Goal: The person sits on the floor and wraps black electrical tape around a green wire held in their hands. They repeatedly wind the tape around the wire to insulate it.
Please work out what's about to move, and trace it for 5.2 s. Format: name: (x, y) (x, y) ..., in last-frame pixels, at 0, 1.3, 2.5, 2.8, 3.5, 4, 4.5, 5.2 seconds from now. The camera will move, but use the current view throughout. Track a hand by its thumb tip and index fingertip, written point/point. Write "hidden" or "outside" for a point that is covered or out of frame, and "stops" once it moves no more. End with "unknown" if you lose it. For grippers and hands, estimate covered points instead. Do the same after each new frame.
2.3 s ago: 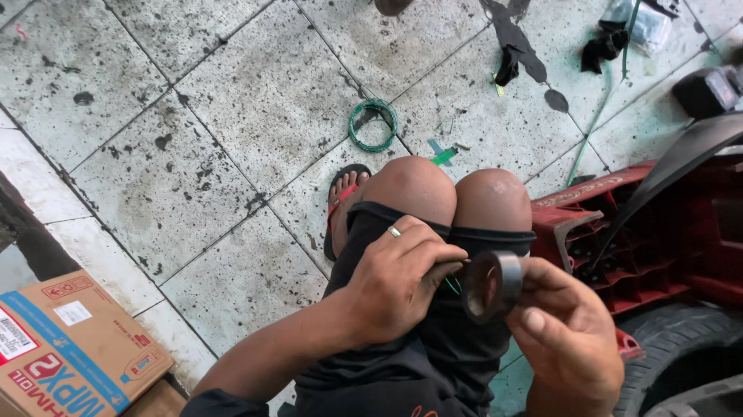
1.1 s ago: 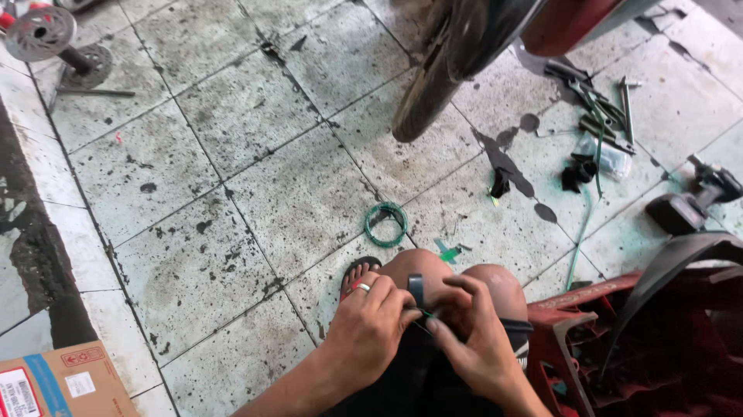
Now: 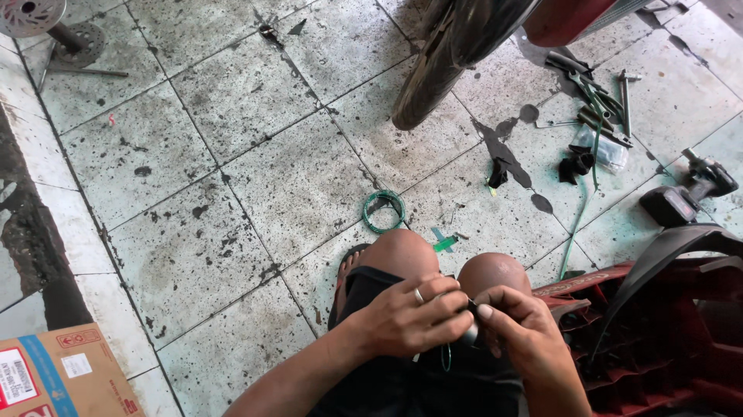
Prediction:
black electrical tape roll: (467, 326) (465, 280) (448, 317) (443, 286) (456, 288) (466, 271) (479, 260) (461, 279)
green wire with small bulb socket: (446, 353) (449, 333) (448, 356) (460, 347) (457, 333) (466, 330) (452, 341) (453, 346)
left hand: (461, 319)/(469, 314) (457, 279)/(459, 272) (445, 297)/(458, 298) (441, 270)/(449, 275) (447, 265)/(455, 267) (453, 266)/(461, 270) (462, 285)/(458, 257) (460, 288)/(463, 269)
right hand: (480, 308)/(475, 313) (467, 301)/(465, 302) (468, 308)/(462, 303) (463, 305)/(462, 299) (472, 297)/(470, 296) (466, 302)/(477, 300) (469, 283)/(477, 290) (476, 298)/(473, 288)

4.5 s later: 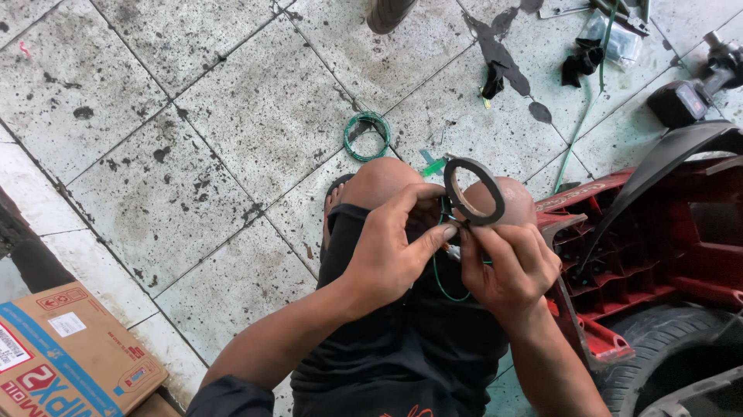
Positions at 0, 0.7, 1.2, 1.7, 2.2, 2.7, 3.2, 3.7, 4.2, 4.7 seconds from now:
black electrical tape roll: (474, 191) (453, 215) (443, 231) (439, 224) (442, 213) (438, 230) (442, 231) (442, 241) (456, 245) (494, 268)
green wire with small bulb socket: (443, 284) (445, 289) (451, 289) (458, 289) (469, 283) (446, 281) (451, 304) (450, 228) (448, 229) (465, 237)
left hand: (454, 223)/(449, 190) (451, 226)/(455, 204) (459, 242)/(482, 237) (443, 217)/(452, 219) (447, 227)/(417, 200) (454, 256)/(443, 250) (443, 257)/(451, 242) (432, 235)/(420, 230) (438, 232)/(445, 231) (454, 240)/(462, 235)
right hand: (461, 219)/(471, 226) (470, 234)/(466, 224) (477, 235)/(470, 232) (467, 239)/(465, 238) (457, 245)/(460, 244) (447, 247)/(448, 244) (451, 253)/(452, 249) (451, 258)/(467, 254) (460, 251)/(459, 247) (524, 303)/(528, 279)

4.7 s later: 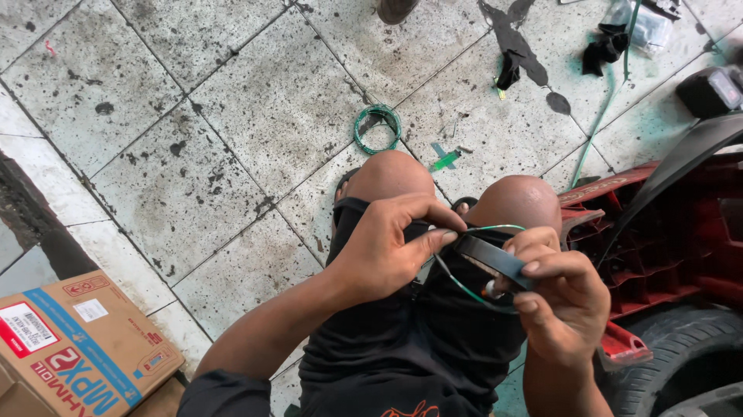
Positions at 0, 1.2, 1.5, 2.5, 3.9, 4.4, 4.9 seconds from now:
black electrical tape roll: (496, 264) (462, 196) (455, 199) (464, 247) (476, 199) (461, 221) (489, 253)
green wire with small bulb socket: (467, 232) (468, 253) (467, 248) (456, 224) (472, 250) (462, 212) (456, 239)
left hand: (456, 235)/(464, 229) (442, 236)/(455, 218) (436, 235)/(450, 219) (443, 222)/(442, 222) (460, 225)/(460, 221) (451, 214)/(451, 208) (452, 222)/(464, 225)
right hand: (525, 300)/(530, 276) (477, 196)/(479, 180) (456, 206)/(460, 185) (457, 260)/(464, 256) (470, 200)/(487, 217) (450, 233)/(477, 213) (520, 256)/(505, 209)

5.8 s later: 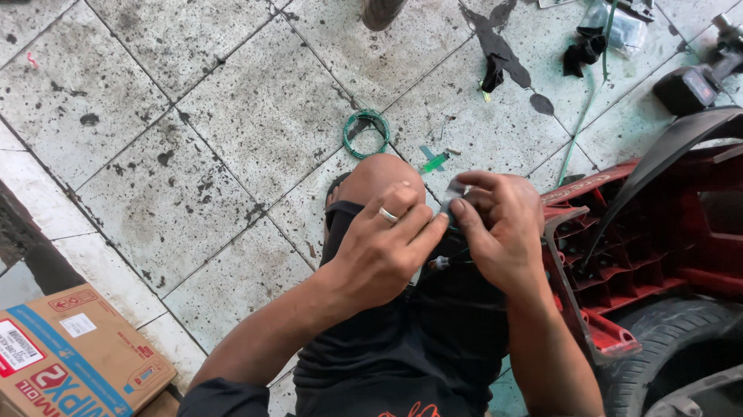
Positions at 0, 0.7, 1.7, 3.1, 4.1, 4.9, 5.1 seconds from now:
black electrical tape roll: (454, 197) (442, 209) (436, 224) (411, 227) (438, 220) (465, 218) (466, 225)
green wire with small bulb socket: (447, 253) (444, 207) (420, 227) (437, 226) (456, 199) (478, 190) (483, 189)
left hand: (438, 221)/(442, 220) (431, 218)/(430, 214) (424, 232)/(435, 209) (401, 222)/(394, 223) (432, 204)/(423, 210) (438, 200)/(450, 197) (435, 199)/(443, 197)
right hand: (454, 200)/(466, 169) (433, 231)/(440, 223) (434, 240)/(438, 203) (470, 233)/(452, 228) (488, 190)/(484, 187) (455, 238)/(462, 222) (452, 250)/(466, 220)

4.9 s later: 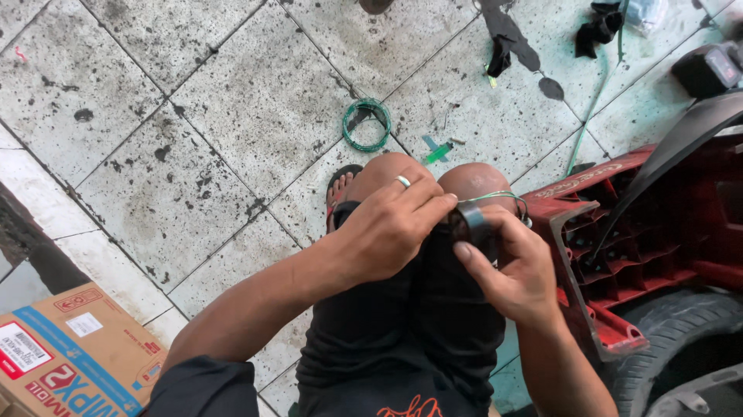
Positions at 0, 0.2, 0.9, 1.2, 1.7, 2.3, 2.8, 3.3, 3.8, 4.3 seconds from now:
black electrical tape roll: (468, 225) (469, 233) (482, 219) (464, 224) (471, 219) (456, 200) (432, 233) (450, 284) (477, 237) (438, 235)
green wire with small bulb socket: (482, 197) (487, 198) (506, 245) (467, 258) (474, 244) (491, 209) (469, 237) (471, 246) (468, 257) (463, 270)
left hand: (438, 208)/(452, 203) (435, 209)/(444, 205) (425, 239)/(437, 250) (437, 246)/(442, 250) (459, 248)/(464, 233) (449, 213)/(461, 204) (430, 245)/(432, 244) (420, 245)/(437, 247) (433, 277)/(450, 276) (437, 278)/(455, 268)
right hand: (457, 246)/(464, 229) (454, 259)/(469, 228) (481, 235)/(510, 191) (466, 213)/(466, 192) (487, 205)/(485, 199) (524, 210)/(532, 206) (431, 265)/(450, 244) (456, 313)/(469, 298) (462, 271)/(529, 201) (448, 231)/(453, 219)

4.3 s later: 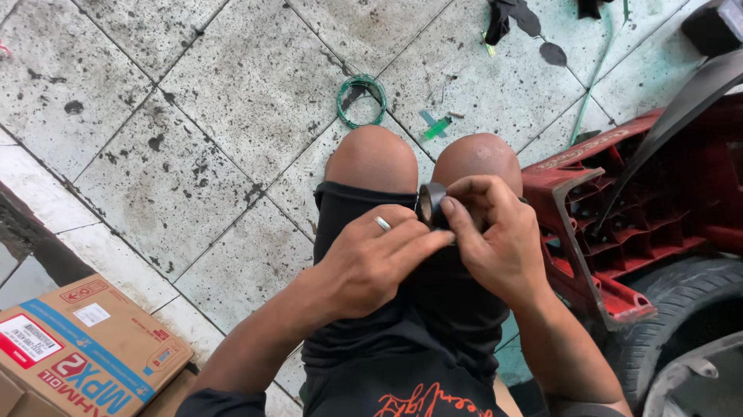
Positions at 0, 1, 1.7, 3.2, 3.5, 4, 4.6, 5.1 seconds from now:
black electrical tape roll: (433, 205) (437, 198) (444, 222) (435, 215) (460, 241) (457, 186) (448, 234) (463, 183)
green wire with small bulb socket: (457, 236) (446, 221) (471, 207) (455, 197) (460, 210) (450, 225) (472, 206) (492, 226)
left hand: (430, 245)/(450, 235) (432, 224)/(434, 214) (438, 208)/(444, 203) (426, 205)/(429, 201) (420, 212)/(426, 209) (437, 221)/(431, 223) (430, 208)/(430, 207) (443, 222)/(437, 226)
right hand: (443, 200)/(448, 188) (447, 188)/(449, 181) (434, 214)/(459, 210) (420, 216)/(444, 203) (464, 256)/(499, 232) (454, 201)/(472, 180) (430, 227)/(458, 213) (443, 212)/(489, 157)

